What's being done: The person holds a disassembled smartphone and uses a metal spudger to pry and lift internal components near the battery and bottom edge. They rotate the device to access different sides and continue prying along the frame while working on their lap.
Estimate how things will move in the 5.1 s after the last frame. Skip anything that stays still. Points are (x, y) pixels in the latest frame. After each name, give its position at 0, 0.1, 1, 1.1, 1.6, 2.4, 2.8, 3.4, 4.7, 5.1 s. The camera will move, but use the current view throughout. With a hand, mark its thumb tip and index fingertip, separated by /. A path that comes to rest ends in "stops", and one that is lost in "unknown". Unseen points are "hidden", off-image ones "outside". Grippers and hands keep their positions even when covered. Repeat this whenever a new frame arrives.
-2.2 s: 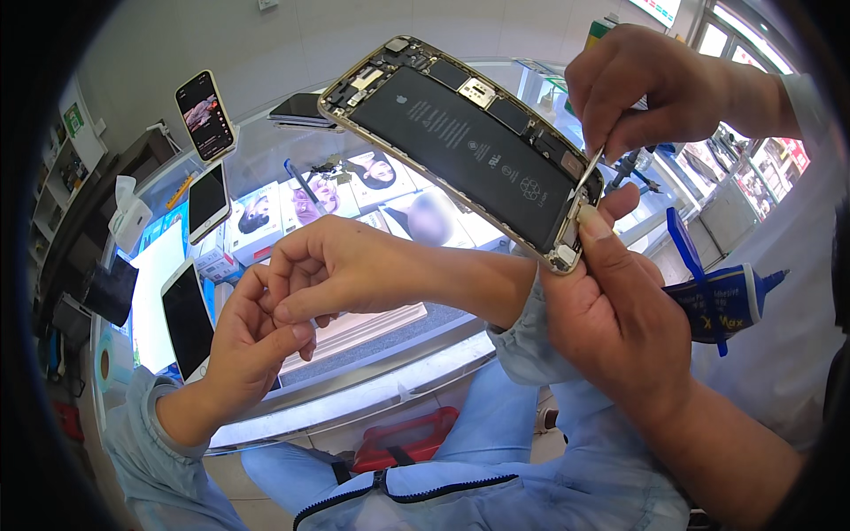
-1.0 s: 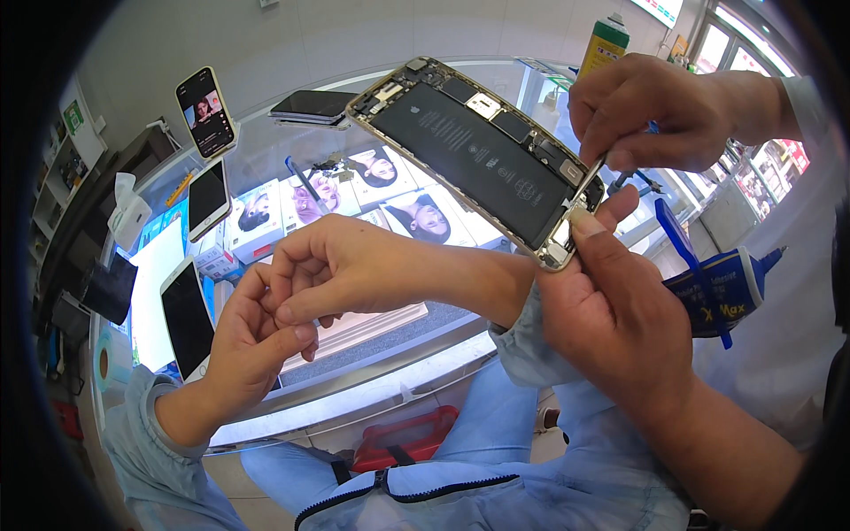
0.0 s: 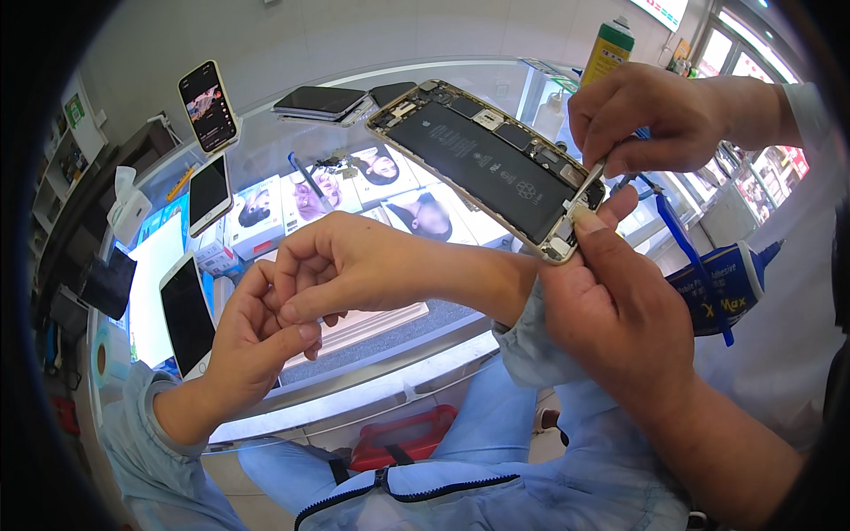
opened smartphone with exposed battery: (483, 166) (483, 166) (483, 166) (483, 166) (483, 166) (470, 135) (405, 139) (317, 184) (206, 270) (211, 271)
thin metal prying tool: (588, 181) (588, 181) (588, 181) (588, 181) (588, 181) (588, 181) (588, 181) (588, 181) (261, 312) (264, 319)
metal screwdriver with round cap: hidden hidden hidden hidden hidden (364, 292) (403, 285) (453, 275) hidden hidden
left hand: (311, 325)/(303, 278) (311, 325)/(303, 277) (299, 335)/(291, 285) (308, 323)/(299, 270) (475, 228)/(500, 238) (512, 198)/(500, 147) (477, 200)/(454, 134) (336, 213)/(344, 166) (204, 310)/(222, 261) (207, 307)/(227, 263)
right hand: (566, 260)/(577, 229) (566, 260)/(577, 229) (541, 253)/(537, 232) (565, 249)/(561, 233) (541, 235)/(562, 227) (541, 262)/(557, 235) (619, 291)/(609, 271) (511, 259)/(503, 245) (331, 288)/(324, 278) (338, 301)/(324, 286)

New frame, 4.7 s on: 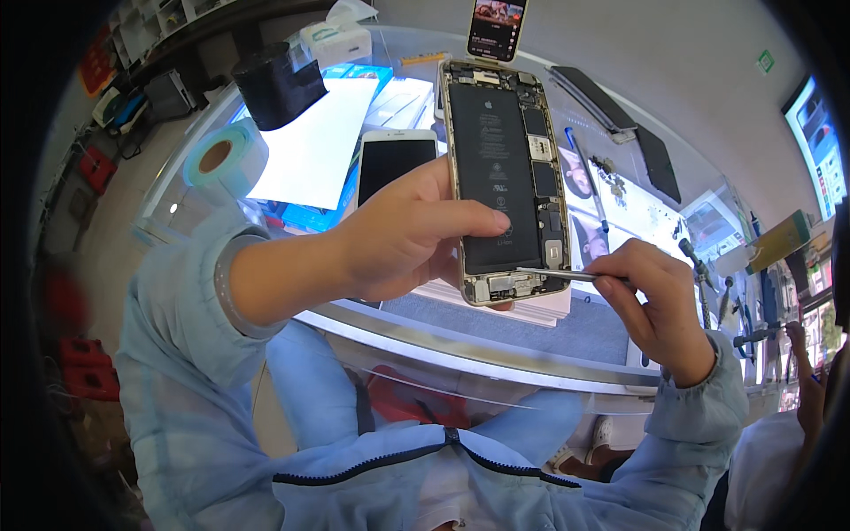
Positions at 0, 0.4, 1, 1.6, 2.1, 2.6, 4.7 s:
opened smartphone with exposed battery: (505, 179) (509, 184) (514, 184) (520, 186) (526, 188) (525, 184) (525, 180)
thin metal prying tool: (574, 275) (568, 282) (564, 286) (561, 294) (557, 298) (565, 291) (567, 298)
left hand: (506, 223)/(532, 187) (514, 224)/(534, 193) (510, 229)/(533, 197) (511, 229)/(536, 203) (513, 240)/(538, 207) (513, 237)/(539, 202) (513, 231)/(541, 192)
right hand: (597, 285)/(598, 274) (593, 298)/(596, 280) (586, 297)/(590, 276) (585, 308)/(591, 293) (582, 313)/(584, 295) (579, 312)/(591, 289) (579, 312)/(587, 298)

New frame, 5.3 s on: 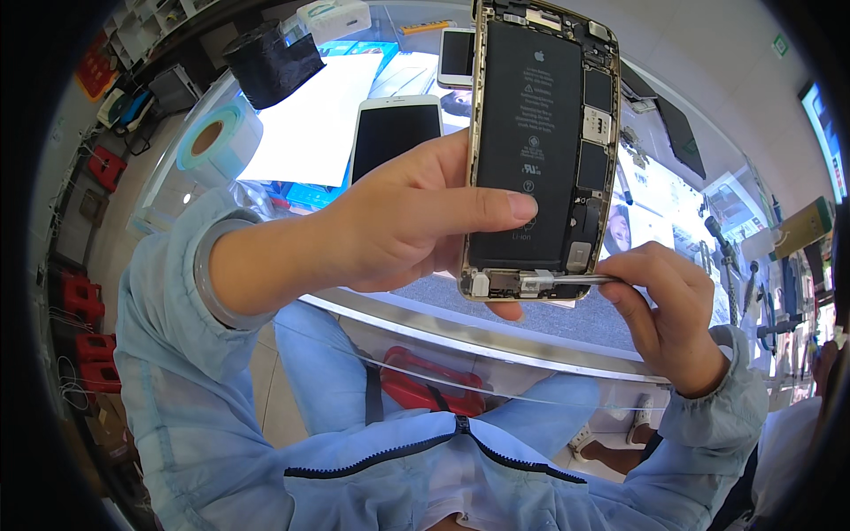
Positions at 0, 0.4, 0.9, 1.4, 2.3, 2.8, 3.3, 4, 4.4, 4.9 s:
opened smartphone with exposed battery: (541, 147) (539, 149) (545, 154) (538, 146) (540, 149) (538, 152) (534, 137) (533, 140) (532, 135) (531, 131)
thin metal prying tool: (584, 279) (579, 271) (582, 280) (579, 270) (595, 281) (591, 272) (588, 263) (588, 269) (593, 266) (605, 257)
white battery adhesive strip: hidden hidden hidden (540, 264) (554, 274) (545, 272) (548, 256) (548, 260) (561, 258) (561, 252)
left hand: (523, 207)/(555, 164) (526, 209)/(555, 169) (526, 212)/(558, 169) (523, 208)/(555, 168) (528, 204)/(556, 161) (524, 204)/(556, 162) (517, 194)/(550, 149) stops
right hand: (600, 295)/(604, 272) (601, 286)/(606, 260) (605, 287)/(618, 272) (600, 290)/(605, 269) (598, 298)/(616, 275) (603, 288)/(611, 261) (602, 283)/(609, 262) (599, 289)/(608, 268) (605, 278)/(610, 260) (608, 271)/(622, 253)

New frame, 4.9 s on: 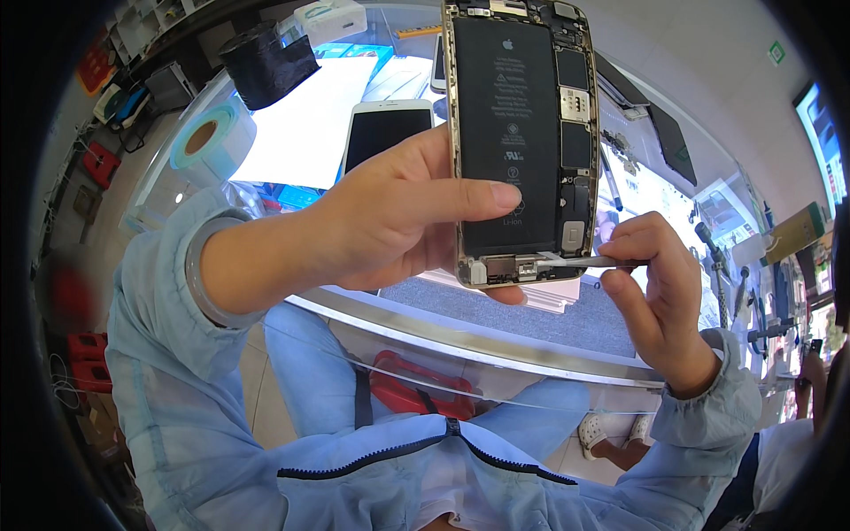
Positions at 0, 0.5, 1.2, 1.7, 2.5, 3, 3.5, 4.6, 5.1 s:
opened smartphone with exposed battery: (522, 137) (520, 133) (517, 128) (515, 125) (515, 121) (516, 125) (526, 147) (539, 163) (540, 170)
thin metal prying tool: (594, 262) (592, 261) (614, 244) (613, 244) (643, 238) (635, 237) (618, 245) (606, 281) (610, 271)
white battery adhesive strip: (550, 256) (553, 253) (573, 236) (572, 239) (587, 222) (578, 217) (574, 233) (573, 272) (571, 258)
right hand: (597, 276)/(611, 258) (602, 274)/(603, 254) (622, 246)/(643, 238) (622, 249)/(632, 236) (642, 240)/(654, 224) (632, 250)/(643, 233) (623, 257)/(624, 235) (613, 281)/(626, 274) (605, 282)/(612, 268)

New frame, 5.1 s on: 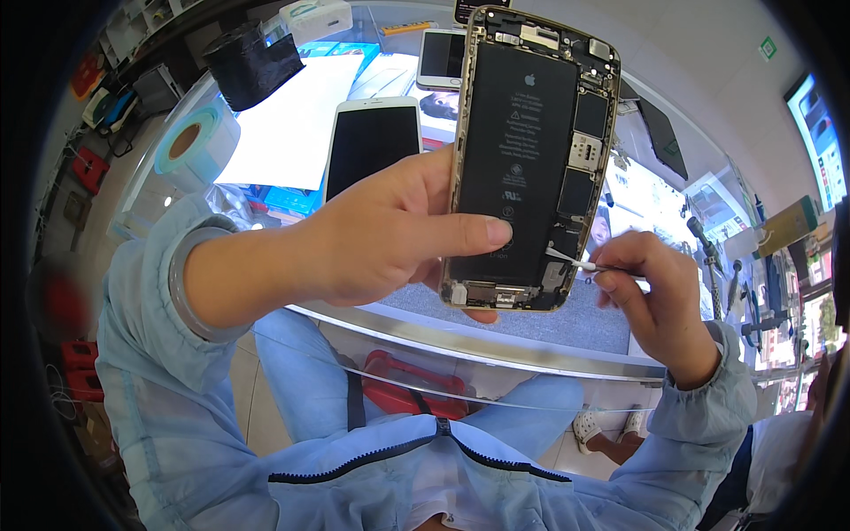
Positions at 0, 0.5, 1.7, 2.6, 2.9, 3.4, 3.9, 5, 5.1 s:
opened smartphone with exposed battery: (529, 167) (533, 173) (523, 170) (529, 168) (532, 155) (521, 163) (515, 166) (509, 153) (512, 156)
thin metal prying tool: (602, 268) (606, 264) (590, 266) (605, 246) (622, 234) (593, 308) (559, 363) (591, 302) (596, 303)
white battery adhesive strip: (562, 256) (565, 258) (556, 253) (575, 233) (592, 220) (554, 287) (529, 329) (552, 262) (554, 264)
left hand: (503, 232)/(527, 185) (507, 242)/(534, 199) (508, 234)/(528, 188) (511, 229)/(534, 176) (517, 229)/(544, 169) (510, 219)/(533, 176) (510, 203)/(529, 169) (499, 182)/(517, 151) (504, 189)/(521, 155)
right hand: (596, 280)/(603, 266) (598, 276)/(597, 261) (591, 286)/(593, 263) (605, 267)/(609, 261) (616, 256)/(618, 248) (595, 305)/(609, 283) (589, 345)/(588, 337) (583, 321)/(592, 290) (586, 323)/(595, 291)

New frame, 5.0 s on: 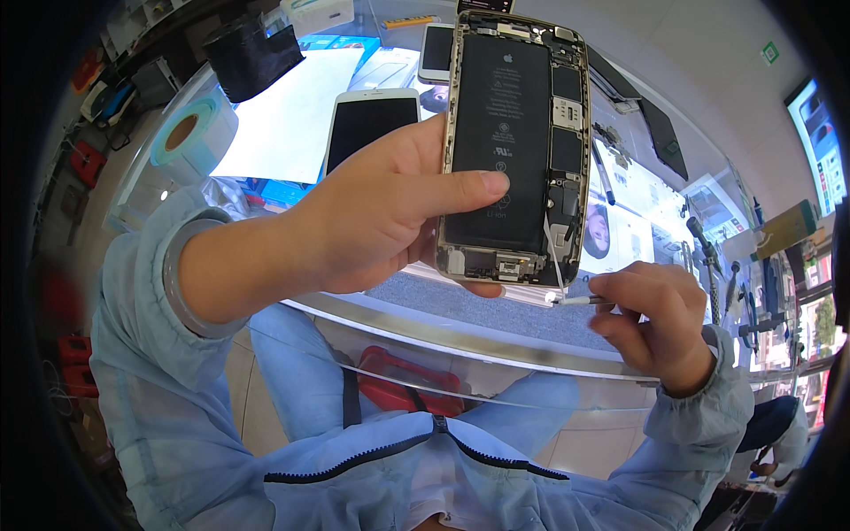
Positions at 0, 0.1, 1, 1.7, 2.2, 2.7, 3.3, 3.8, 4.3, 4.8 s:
opened smartphone with exposed battery: (514, 147) (517, 151) (536, 170) (536, 167) (538, 177) (520, 170) (542, 169) (548, 153) (504, 126) (483, 84)
thin metal prying tool: (594, 300) (598, 301) (596, 297) (604, 260) (595, 265) (544, 374) (558, 372) (557, 384) (547, 398) (552, 407)
white battery adhesive strip: (555, 259) (557, 261) (565, 271) (568, 241) (565, 252) (538, 319) (554, 311) (557, 309) (545, 278) (534, 228)
left hand: (505, 176)/(522, 146) (509, 183)/(526, 150) (520, 221)/(536, 170) (515, 223)/(532, 171) (513, 227)/(535, 177) (514, 196)/(533, 167) (532, 215)/(556, 164) (531, 202)/(557, 141) (505, 149)/(526, 119) (475, 110)/(489, 79)
right hand: (586, 320)/(596, 288) (588, 321)/(598, 289) (599, 288)/(603, 270) (609, 267)/(616, 240) (601, 273)/(601, 258) (565, 355)/(577, 344) (580, 338)/(556, 313) (581, 338)/(570, 324) (564, 356)/(553, 344) (565, 365)/(557, 357)

